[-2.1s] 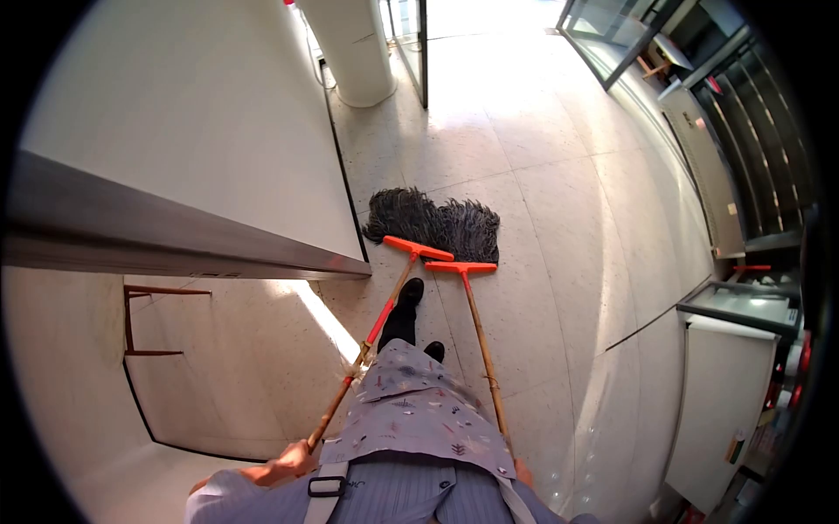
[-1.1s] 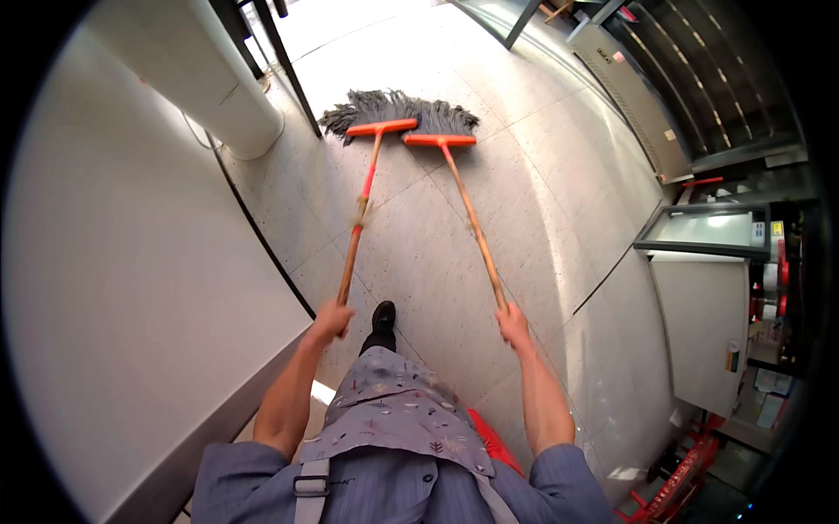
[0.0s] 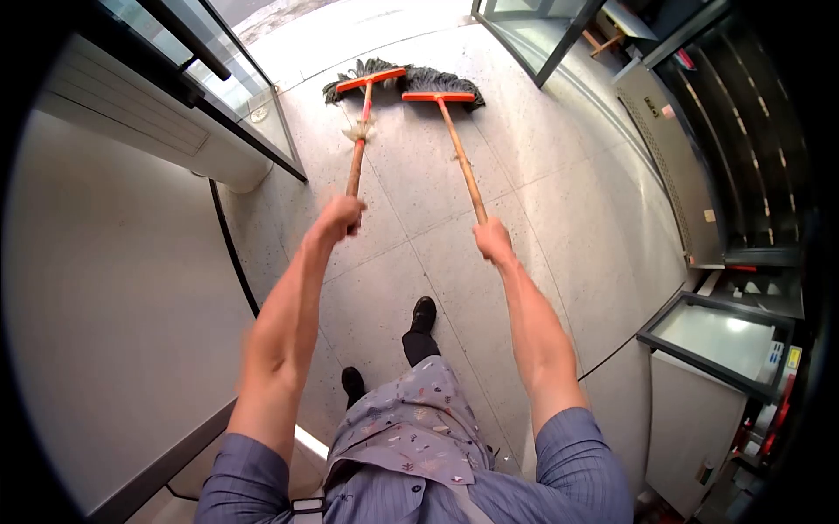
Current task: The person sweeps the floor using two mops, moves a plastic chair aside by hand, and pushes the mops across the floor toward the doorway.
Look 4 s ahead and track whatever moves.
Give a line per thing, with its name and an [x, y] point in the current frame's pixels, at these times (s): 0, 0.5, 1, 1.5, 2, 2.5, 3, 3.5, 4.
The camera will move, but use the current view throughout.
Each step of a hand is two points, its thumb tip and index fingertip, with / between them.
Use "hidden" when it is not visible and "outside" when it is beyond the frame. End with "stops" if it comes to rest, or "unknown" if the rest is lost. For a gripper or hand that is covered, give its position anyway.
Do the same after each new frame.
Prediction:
string mop with red-sleeved wooden handle: [368, 81] [397, 207] [416, 284] [468, 166] [514, 208] [554, 348] [592, 425] [617, 441] [660, 366]
string mop with plain wooden handle: [439, 97] [488, 229] [500, 320] [516, 176] [554, 193] [591, 328] [617, 405] [634, 432] [666, 358]
left hand: [362, 210]/[358, 220] [365, 420]/[361, 419] [381, 498]/[373, 496] [458, 347]/[457, 353] [507, 374]/[504, 381] [518, 483]/[515, 483] [545, 521]/[542, 520] outside [600, 476]/[597, 477]
right hand: [477, 233]/[482, 238] [525, 419]/[531, 418] [530, 495]/[536, 495] [576, 315]/[579, 317] [604, 333]/[605, 334] [606, 436]/[608, 431] [615, 482]/[619, 471] [625, 499]/[628, 488] [650, 440]/[650, 432]

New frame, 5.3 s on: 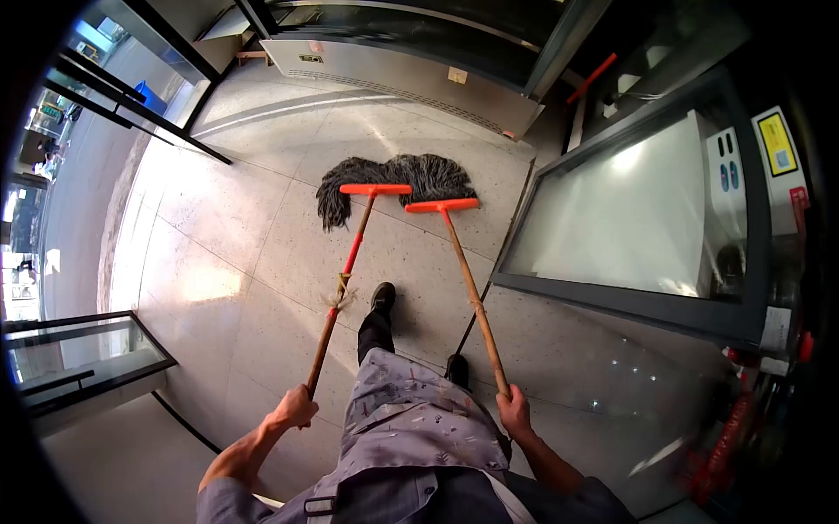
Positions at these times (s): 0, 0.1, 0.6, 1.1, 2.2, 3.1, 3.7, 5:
string mop with red-sleeved wooden handle: [374, 190] [370, 152] [380, 93] [387, 194] [422, 131] [330, 123] [316, 149] [228, 79]
string mop with plain wooden handle: [442, 206] [436, 173] [436, 111] [441, 234] [471, 169] [380, 125] [368, 140] [256, 64]
left hand: [313, 404]/[308, 402] [302, 351]/[298, 349] [341, 238]/[335, 244] [265, 373]/[262, 367] [316, 299]/[311, 295] [295, 317]/[288, 325] [321, 364]/[319, 371] [297, 145]/[294, 150]
right hand: [500, 394]/[504, 390] [478, 359]/[482, 360] [461, 249]/[468, 259] [389, 430]/[396, 434] [406, 344]/[417, 348] [435, 298]/[445, 294] [461, 319]/[470, 312] [351, 89]/[356, 89]

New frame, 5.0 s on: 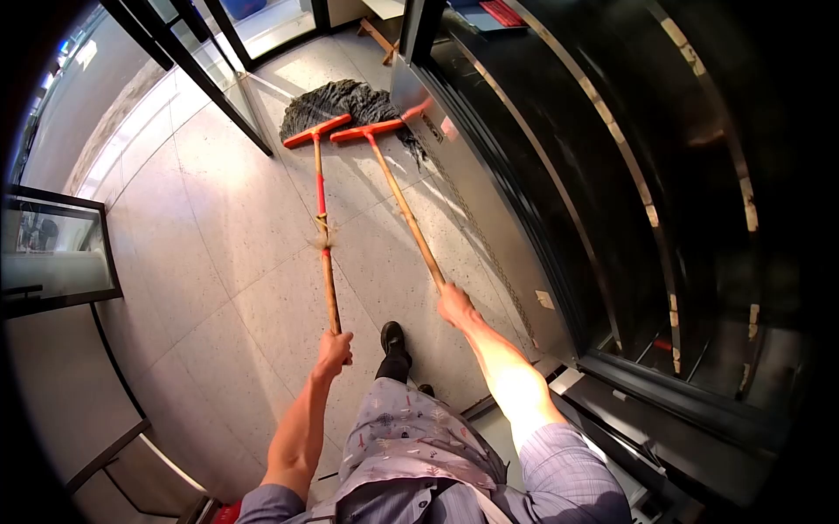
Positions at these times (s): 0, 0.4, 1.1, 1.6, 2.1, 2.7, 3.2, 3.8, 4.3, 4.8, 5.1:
string mop with red-sleeved wooden handle: [316, 131] [330, 179] [285, 26] [287, 53] [293, 83] [271, 24] [296, 114] [261, 18] [271, 61] [296, 168] [316, 255]
string mop with plain wooden handle: [367, 131] [392, 183] [319, 28] [341, 44] [347, 68] [314, 21] [353, 91] [301, 9] [322, 44] [351, 146] [351, 208]
left hand: [350, 336]/[344, 341] [343, 431]/[337, 436] [299, 132]/[294, 143] [312, 215]/[311, 218] [326, 269]/[322, 278] [296, 126]/[294, 131] [345, 330]/[343, 340] [293, 98]/[289, 105] [333, 210]/[331, 214] [386, 416]/[386, 419] [428, 448]/[428, 455]
right hand: [448, 297]/[451, 295] [515, 380]/[525, 371] [397, 109]/[404, 109] [428, 164]/[437, 162] [464, 182]/[475, 178] [375, 101]/[381, 103] [488, 220]/[498, 215] [360, 66]/[368, 68] [418, 143]/[425, 141] [525, 288]/[529, 275] [586, 295]/[585, 279]

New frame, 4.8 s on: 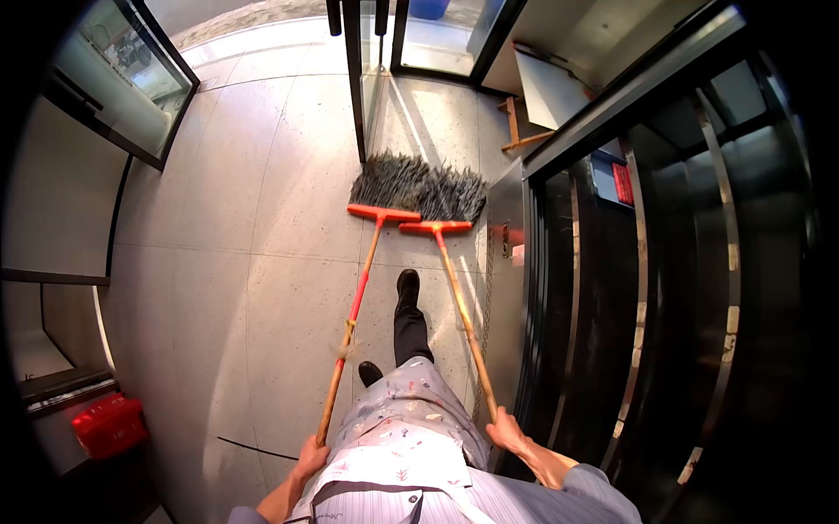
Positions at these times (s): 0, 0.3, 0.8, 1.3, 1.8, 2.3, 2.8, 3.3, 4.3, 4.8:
string mop with red-sleeved wooden handle: [383, 214] [350, 289] [299, 244] [258, 239] [293, 326] [250, 250] [207, 107] [231, 176] [242, 54] [244, 186]
string mop with plain wooden handle: [437, 228] [405, 282] [342, 219] [308, 214] [337, 311] [295, 233] [252, 95] [277, 150] [285, 43] [278, 142]
left hand: [327, 449]/[325, 451] [339, 487]/[335, 491] [368, 469]/[365, 475] [326, 432]/[321, 436] outside [268, 476]/[266, 478] [213, 224]/[209, 233] [231, 382]/[229, 388] [230, 178]/[229, 193] [323, 386]/[326, 397]
right hand: [491, 424]/[500, 416] [530, 457]/[538, 446] [522, 319]/[523, 309] [426, 354]/[430, 343] [501, 458]/[507, 443] [442, 386]/[450, 374] [296, 185]/[303, 190] [352, 294]/[359, 279] [318, 133]/[326, 129] [403, 234]/[405, 222]

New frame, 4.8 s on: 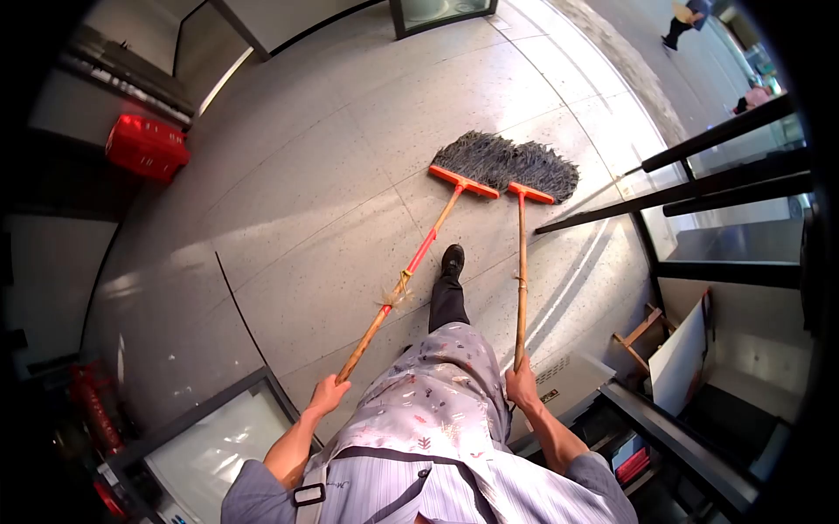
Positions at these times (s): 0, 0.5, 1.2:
string mop with red-sleeved wooden handle: [463, 182] [382, 270] [353, 137]
string mop with plain wooden handle: [524, 191] [430, 255] [420, 127]
left hand: [351, 384]/[342, 385] [357, 484]/[352, 485] [340, 293]/[334, 296]
right hand: [511, 368]/[521, 361] [513, 435]/[519, 424] [455, 244]/[461, 244]

